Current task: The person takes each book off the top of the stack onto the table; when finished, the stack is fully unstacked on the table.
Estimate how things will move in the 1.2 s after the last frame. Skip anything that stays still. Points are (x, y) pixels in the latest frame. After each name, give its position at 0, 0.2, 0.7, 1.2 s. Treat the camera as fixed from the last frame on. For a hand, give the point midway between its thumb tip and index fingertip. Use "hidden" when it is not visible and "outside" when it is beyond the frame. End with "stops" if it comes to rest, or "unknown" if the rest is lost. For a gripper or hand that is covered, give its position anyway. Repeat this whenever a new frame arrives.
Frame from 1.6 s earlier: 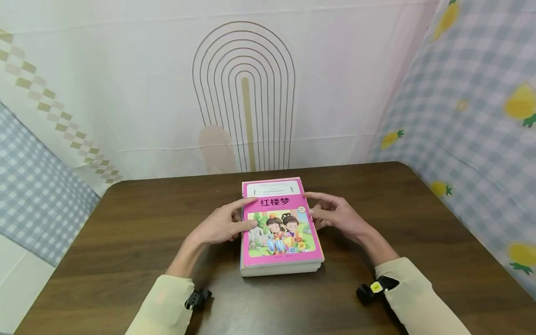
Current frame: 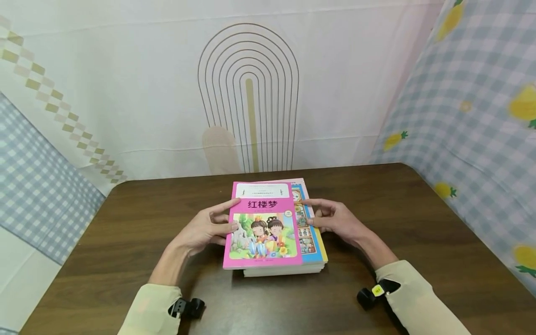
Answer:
pink book with two children on the cover: (263, 224) (261, 222) (249, 214) (227, 210)
left hand: (241, 212) (239, 210) (226, 202) (205, 197)

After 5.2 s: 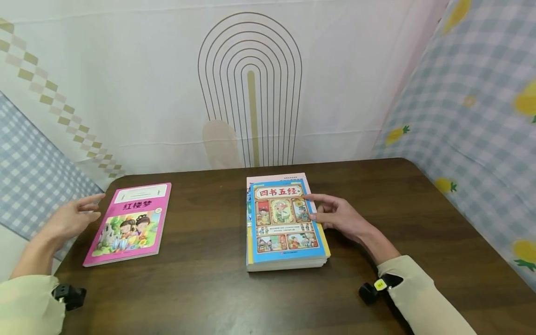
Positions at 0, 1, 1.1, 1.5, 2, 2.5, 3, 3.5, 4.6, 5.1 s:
blue book with picture panels: (283, 220) (283, 220) (283, 220) (283, 220) (282, 220) (281, 221) (276, 221) (270, 223) (261, 213) (244, 202)
left hand: (105, 203) (242, 203) (247, 205) (261, 208) (264, 211) (261, 212) (256, 213) (250, 214) (239, 205) (222, 195)

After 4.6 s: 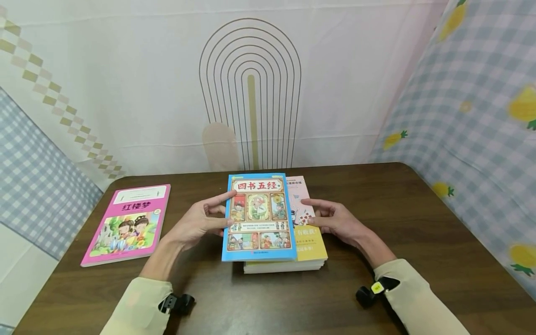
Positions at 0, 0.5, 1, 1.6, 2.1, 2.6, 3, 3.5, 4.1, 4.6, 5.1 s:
blue book with picture panels: (259, 215) (243, 204) (217, 196) (202, 209) (202, 217) stops
pink and yellow Alice book: (305, 224) (305, 224) (305, 224) (305, 224) (305, 224) (305, 224) (305, 224) (305, 224) (282, 221) (285, 221) (291, 222)
left hand: (237, 207) (221, 196) (194, 189) (182, 200) (187, 208) (188, 210) (186, 212) (211, 204) (248, 212) stops

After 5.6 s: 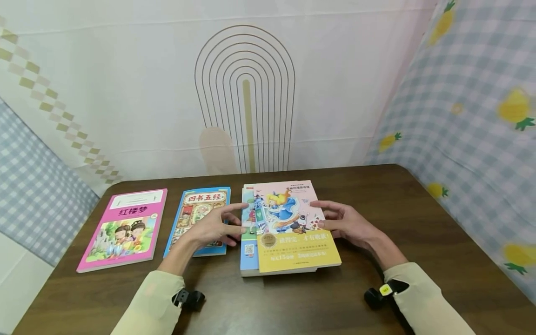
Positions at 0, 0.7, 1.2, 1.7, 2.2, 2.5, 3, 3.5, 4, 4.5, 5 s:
pink and yellow Alice book: (292, 225) (300, 224) (311, 215) (336, 202) (352, 204) (351, 214) (346, 219) (346, 221) (344, 221) (342, 222) (340, 223)
right hand: (316, 213) (323, 211) (337, 202) (363, 191) (378, 193) (373, 200) (368, 206) (366, 209) stops

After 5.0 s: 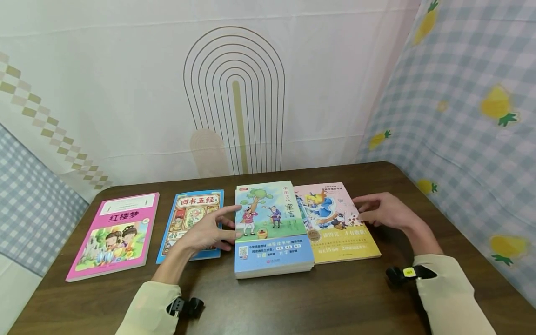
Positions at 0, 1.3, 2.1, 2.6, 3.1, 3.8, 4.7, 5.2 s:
green and blue book with a tree on the cover: (271, 225) (269, 226) (276, 228) (285, 230) (290, 228) (313, 210) (352, 201) (372, 201)
right hand: (357, 207) (292, 213) (299, 213) (307, 213) (314, 207) (340, 191) (376, 185) (396, 185)

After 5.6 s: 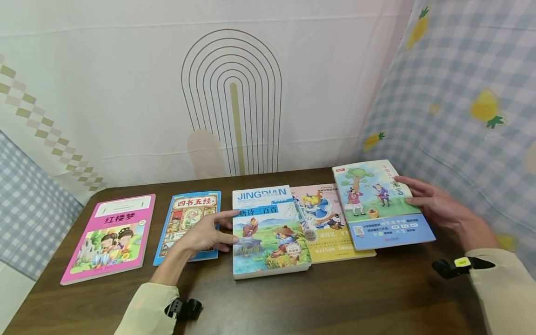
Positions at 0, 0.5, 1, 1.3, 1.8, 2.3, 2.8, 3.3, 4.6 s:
green and blue book with a tree on the cover: (379, 204) (390, 207) (395, 209) (396, 214) (391, 212) stops
right hand: (398, 186) (408, 187) (410, 190) (410, 194) (405, 198) (407, 199) (412, 196) (372, 177) (299, 211)

